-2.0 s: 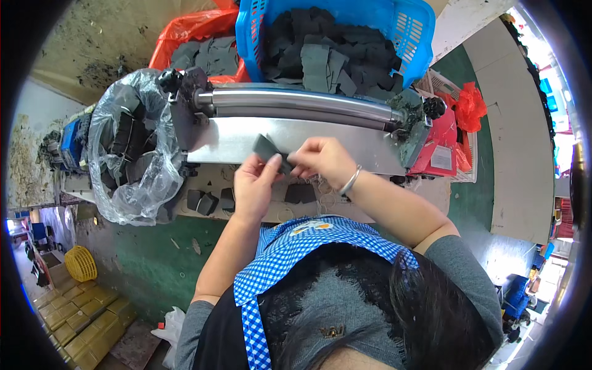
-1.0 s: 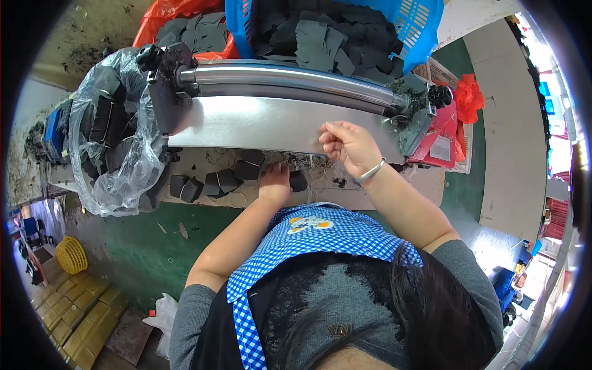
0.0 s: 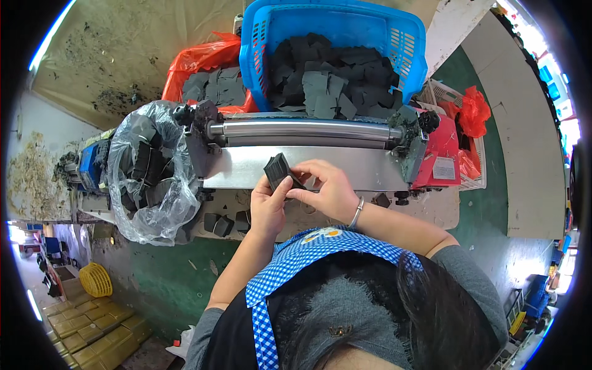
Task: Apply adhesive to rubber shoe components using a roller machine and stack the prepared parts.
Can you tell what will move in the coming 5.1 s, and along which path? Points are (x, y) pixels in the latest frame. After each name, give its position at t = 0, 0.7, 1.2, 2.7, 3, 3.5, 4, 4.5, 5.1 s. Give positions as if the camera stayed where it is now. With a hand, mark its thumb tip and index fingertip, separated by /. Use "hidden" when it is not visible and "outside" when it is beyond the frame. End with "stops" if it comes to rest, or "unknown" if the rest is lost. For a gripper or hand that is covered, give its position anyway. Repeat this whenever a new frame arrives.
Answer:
stack of black rubber pieces: (280, 173) (274, 177) (282, 175) (280, 177) (266, 177) (266, 176) (265, 176) (278, 172) (279, 173)
flat black rubber piece: hidden hidden hidden hidden (301, 168) (311, 149) hidden hidden hidden
left hand: (287, 180)/(287, 170) (278, 178)/(281, 171) (284, 180)/(282, 170) (288, 185)/(285, 174) (266, 184)/(271, 173) (270, 179)/(271, 173) (270, 180)/(270, 172) (284, 178)/(279, 177) (281, 175)/(280, 170)
right hand: (295, 195)/(296, 172) (295, 184)/(295, 174) (301, 180)/(299, 180) (299, 183)/(298, 186) (316, 162)/(309, 172) (321, 161)/(321, 168) (321, 158)/(328, 167) (298, 183)/(298, 181) (306, 172)/(306, 179)

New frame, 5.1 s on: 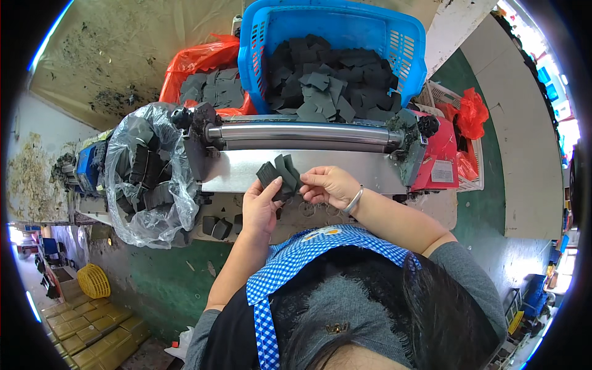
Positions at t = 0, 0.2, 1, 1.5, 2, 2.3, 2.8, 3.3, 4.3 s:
stack of black rubber pieces: (278, 178) (277, 176) (281, 178) (277, 178) (282, 177) (273, 177) (271, 182) (266, 183) (280, 173)
flat black rubber piece: (292, 169) (315, 155) hidden hidden hidden hidden hidden hidden hidden
flat black rubber piece: hidden hidden hidden hidden hidden (298, 175) (313, 163) (305, 163) hidden
right hand: (304, 176)/(304, 182) (321, 155)/(320, 161) (314, 159)/(314, 168) (309, 168)/(313, 171) (301, 182)/(299, 184) (308, 170)/(304, 177) (311, 169)/(316, 178) (310, 169)/(316, 174) (296, 188)/(295, 180)

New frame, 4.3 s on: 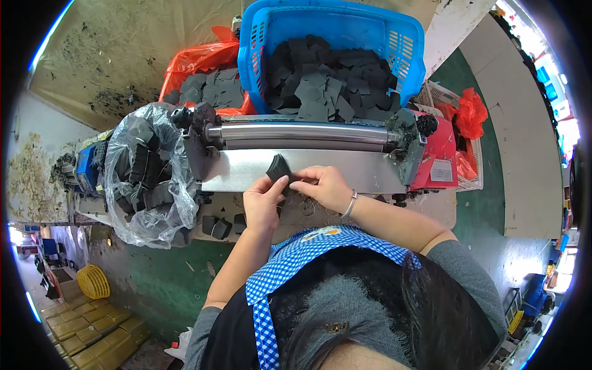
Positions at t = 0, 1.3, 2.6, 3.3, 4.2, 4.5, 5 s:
right hand: (296, 187)/(295, 179) (303, 184)/(300, 175) (318, 153)/(316, 161) (314, 165)/(311, 170) (311, 158)/(309, 167) (298, 173)/(297, 178) (313, 157)/(311, 164)

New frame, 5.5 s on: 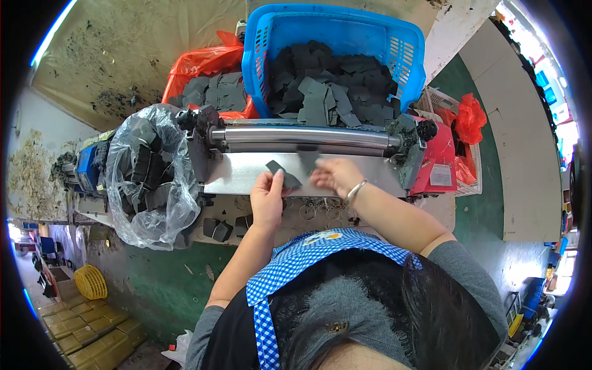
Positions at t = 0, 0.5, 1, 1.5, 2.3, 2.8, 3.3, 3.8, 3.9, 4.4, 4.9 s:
banded bundle of black rubber pieces: (275, 213) (275, 213) (278, 203) (282, 218) (315, 222) (315, 208) (305, 221) (309, 216) (309, 213) (315, 198) (330, 221)
half bundle of black rubber pieces: hidden hidden hidden hidden hidden hidden hidden hidden hidden (267, 206) (284, 221)
left hand: (280, 171)/(283, 179) (270, 234)/(262, 235) (287, 217)/(266, 196) (272, 221)/(274, 222) (316, 237)/(299, 219) (313, 217)/(295, 207) (284, 234)/(283, 220) (287, 231)/(287, 213) (282, 230)/(286, 211) (246, 214)/(264, 194) (259, 224)/(287, 207)
right hand: (315, 164)/(314, 171) (339, 150)/(336, 158) (303, 190)/(303, 193) (296, 237)/(292, 196) (326, 240)/(332, 198) (326, 222)/(334, 188) (336, 217)/(323, 198) (348, 206)/(328, 195) (348, 203)/(328, 192) (340, 202)/(317, 189) (351, 211)/(319, 201)

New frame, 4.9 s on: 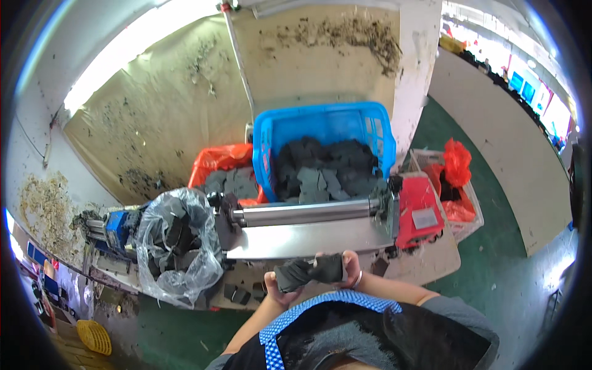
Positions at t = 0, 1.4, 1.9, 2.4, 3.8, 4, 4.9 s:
banded bundle of black rubber pieces: (328, 268) (332, 238) (288, 251) (290, 251) (285, 249) (280, 247) (278, 248)
half bundle of black rubber pieces: (292, 276) (318, 283) stops
flat black rubber piece: hidden hidden hidden hidden (297, 242) (311, 235) hidden
left hand: (271, 275)/(293, 262) (319, 278)/(308, 271) (296, 251)/(297, 243) (298, 249)/(298, 243) (291, 246)/(290, 241) (289, 246)/(287, 241) (285, 246)/(284, 241)
right hand: (345, 259)/(317, 254) (337, 253)/(342, 231) (309, 262)/(308, 246) (310, 249)/(309, 250) (306, 242)/(306, 246) (316, 234)/(315, 238) (309, 237)/(312, 245)

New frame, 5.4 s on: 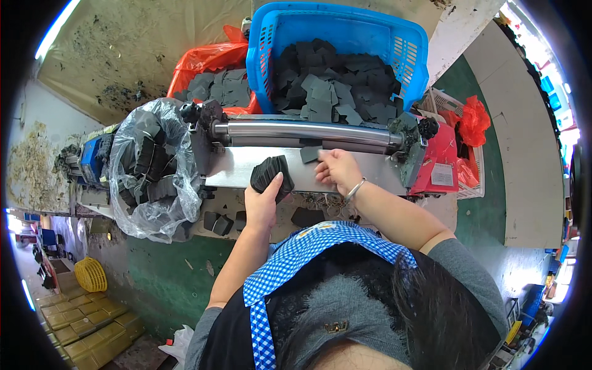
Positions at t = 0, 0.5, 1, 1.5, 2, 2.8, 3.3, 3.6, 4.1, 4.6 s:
banded bundle of black rubber pieces: (272, 177) (277, 174) (270, 174) (273, 174) (277, 176) (252, 188) (239, 197) (245, 185) (239, 191) (259, 168)
left hand: (283, 175)/(280, 169) (283, 172)/(281, 167) (281, 169)/(281, 167) (279, 170)/(284, 168) (285, 173)/(283, 166) (259, 185)/(260, 180) (243, 192)/(244, 186) (249, 182)/(250, 175) (243, 187)/(245, 180) (264, 166)/(263, 156)
right hand: (313, 157)/(314, 166) (301, 170)/(304, 179) (314, 157)/(315, 165) (314, 154)/(317, 163) (304, 171)/(305, 175) (305, 104)/(338, 89) (355, 53)/(374, 46) (287, 111)/(292, 104) (290, 111)/(305, 101) (310, 121)/(320, 129)

